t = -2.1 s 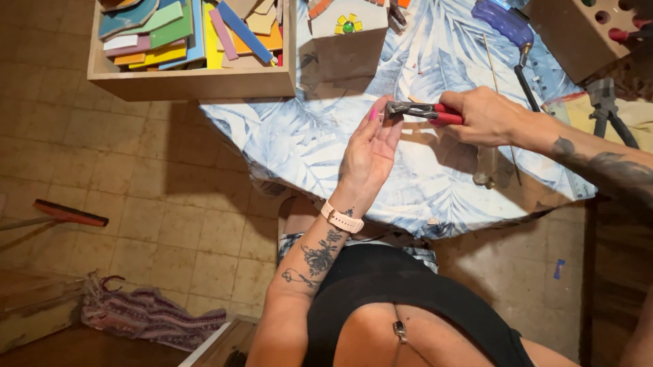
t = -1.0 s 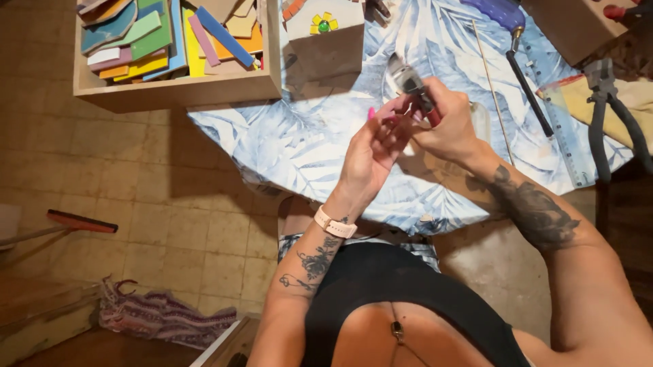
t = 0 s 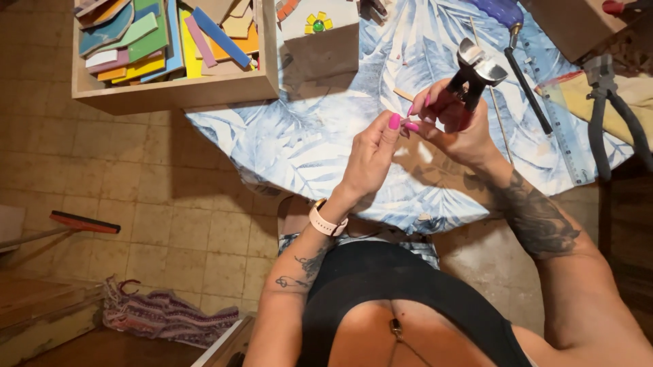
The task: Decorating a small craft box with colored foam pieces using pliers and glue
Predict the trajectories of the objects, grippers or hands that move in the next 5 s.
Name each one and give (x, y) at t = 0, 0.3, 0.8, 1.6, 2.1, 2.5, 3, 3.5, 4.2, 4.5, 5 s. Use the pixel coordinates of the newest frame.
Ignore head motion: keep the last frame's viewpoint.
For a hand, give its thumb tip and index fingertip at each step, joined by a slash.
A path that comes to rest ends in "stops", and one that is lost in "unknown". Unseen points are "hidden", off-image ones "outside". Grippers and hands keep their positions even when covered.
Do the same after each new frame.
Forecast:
red-handled tile nippers: (468, 87) (452, 82) (441, 112) (440, 113) (439, 112) (436, 113) (417, 126) (451, 90) (524, 73) outside outside
tiny pink mosaic piece: hidden hidden hidden hidden hidden hidden hidden (373, 136) (357, 116) (357, 110) hidden
tiny pink mosaic piece: (405, 122) (401, 120) (396, 115) (397, 114) hidden hidden hidden (385, 134) (372, 115) (378, 104) hidden
left hand: (397, 118)/(410, 132) (391, 116)/(398, 132) (389, 119)/(385, 135) (390, 118)/(383, 137) (382, 117)/(387, 134) (374, 115)/(390, 110) (368, 112)/(386, 105) (364, 111)/(385, 105) (343, 91)/(374, 82) (347, 76)/(384, 69) (329, 61)/(365, 59)
right hand: (403, 127)/(424, 104) (413, 126)/(427, 107) (458, 125)/(454, 121) (456, 126)/(448, 120) (462, 122)/(461, 124) (452, 123)/(463, 123) (436, 123)/(452, 106) (457, 105)/(473, 86) (502, 96)/(535, 68) (408, 98)/(410, 69) (344, 87)/(346, 69)

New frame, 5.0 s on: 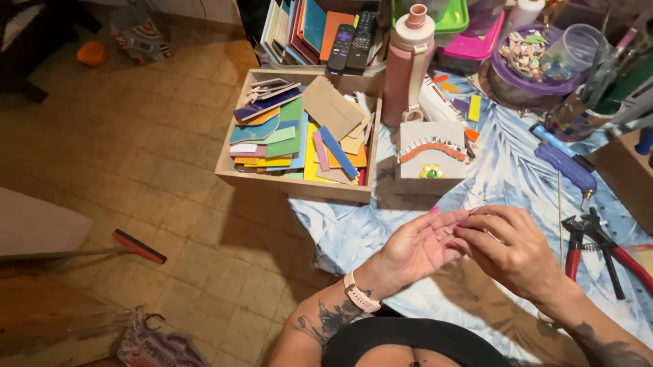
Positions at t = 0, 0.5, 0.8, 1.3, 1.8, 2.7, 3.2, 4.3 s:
left hand: (438, 210)/(468, 215) (497, 210)/(477, 242) (533, 193)/(524, 219) (506, 116)/(543, 104) (528, 124)/(563, 121) (529, 130)/(554, 123) (474, 204)/(486, 172) (476, 205)/(495, 184)
right hand: (456, 243)/(462, 231) (537, 222)/(541, 218) (579, 204)/(589, 195) (645, 154)/outside (545, 175)/(538, 155) (537, 169)/(546, 158) (500, 202)/(503, 198) (464, 212)/(452, 221)

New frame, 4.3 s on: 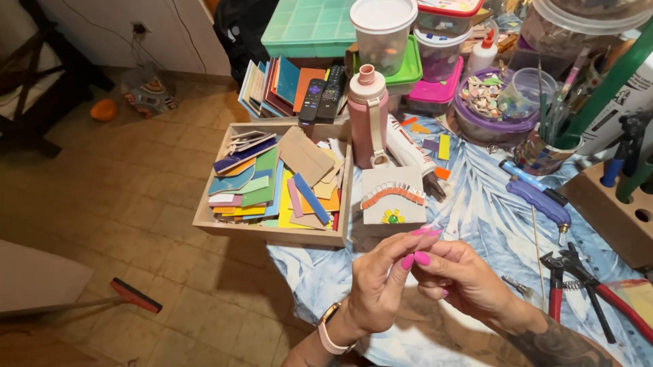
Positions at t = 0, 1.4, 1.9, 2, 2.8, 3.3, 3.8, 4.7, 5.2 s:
left hand: (410, 257)/(426, 235) (412, 255)/(426, 243) (428, 259)/(429, 248) (425, 260)/(429, 250) (428, 256)/(427, 245) (416, 264)/(418, 234) (374, 157)/(369, 151) (432, 241)/(433, 227) (426, 239)/(428, 228)
right hand: (420, 258)/(410, 267) (434, 255)/(422, 255) (439, 256)/(429, 267) (439, 255)/(433, 271) (438, 255)/(427, 258) (440, 248)/(423, 239) (437, 249)/(419, 246) (441, 233)/(433, 241) (438, 236)/(424, 237)

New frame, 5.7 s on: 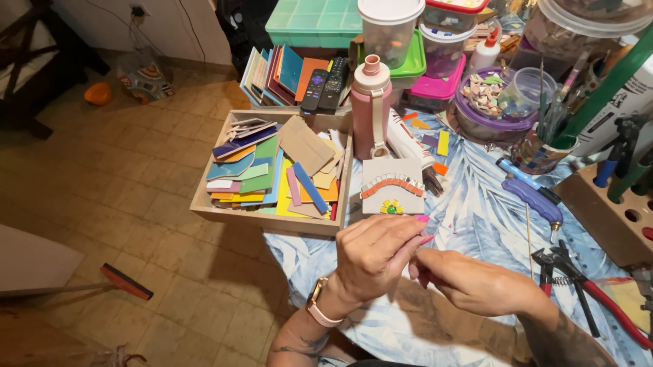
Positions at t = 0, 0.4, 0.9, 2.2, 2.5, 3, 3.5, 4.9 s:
left hand: (426, 233)/(424, 226) (425, 234)/(423, 227) (422, 237)/(421, 227) (416, 242)/(415, 233) (408, 249)/(409, 236) (387, 250)/(391, 238) (392, 239)/(391, 230) (390, 239)/(391, 230)
right hand: (436, 280)/(426, 284) (442, 285)/(427, 291) (416, 260)/(411, 261) (426, 257)/(416, 261) (430, 236)/(419, 219) (406, 245)/(395, 227) (407, 238)/(390, 221) (400, 225)/(393, 224)

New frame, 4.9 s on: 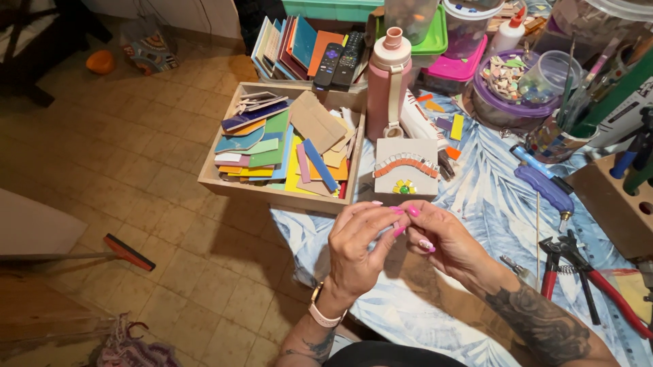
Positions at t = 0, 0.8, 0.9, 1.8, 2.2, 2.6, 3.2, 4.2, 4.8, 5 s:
tiny pink mosaic piece: (396, 224) (395, 225) (396, 226) (388, 190) (386, 191) (387, 191) stops
tiny pink mosaic piece: hidden (419, 214) (423, 214) (455, 202) (453, 203) (450, 203) (450, 204) (451, 204) (447, 207) hidden
left hand: (401, 226)/(403, 216) (400, 226)/(402, 217) (400, 227)/(402, 217) (386, 193)/(392, 182) (387, 192)/(378, 185) (385, 191)/(382, 189) (380, 195)/(381, 193) (384, 195)/(385, 191) (407, 228)/(402, 214) (427, 242)/(431, 231)
right hand: (410, 212)/(402, 211) (423, 218)/(425, 207) (429, 216)/(432, 206) (468, 204)/(468, 199) (465, 205)/(466, 200) (461, 205)/(463, 200) (461, 206)/(463, 200) (460, 207)/(463, 201) (455, 212)/(458, 206) (430, 225)/(430, 221)

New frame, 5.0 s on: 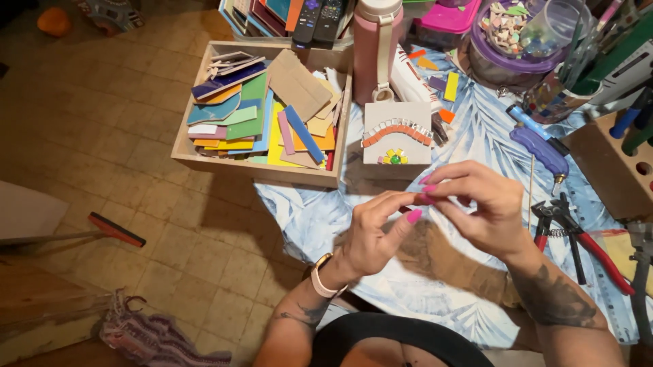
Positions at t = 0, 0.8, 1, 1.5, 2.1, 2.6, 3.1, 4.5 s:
left hand: (419, 213)/(424, 201) (406, 197)/(412, 196) (406, 200)/(412, 197) (400, 199)/(408, 188) (379, 191)/(392, 188) (386, 198)/(399, 190) (408, 220)/(410, 206) (422, 203)/(425, 201)
right hand: (423, 195)/(423, 191) (415, 201)/(412, 194) (420, 199)/(415, 193) (426, 170)/(423, 165) (422, 161)/(418, 156) (440, 165)/(441, 145) (430, 214)/(415, 174) (437, 205)/(426, 175)

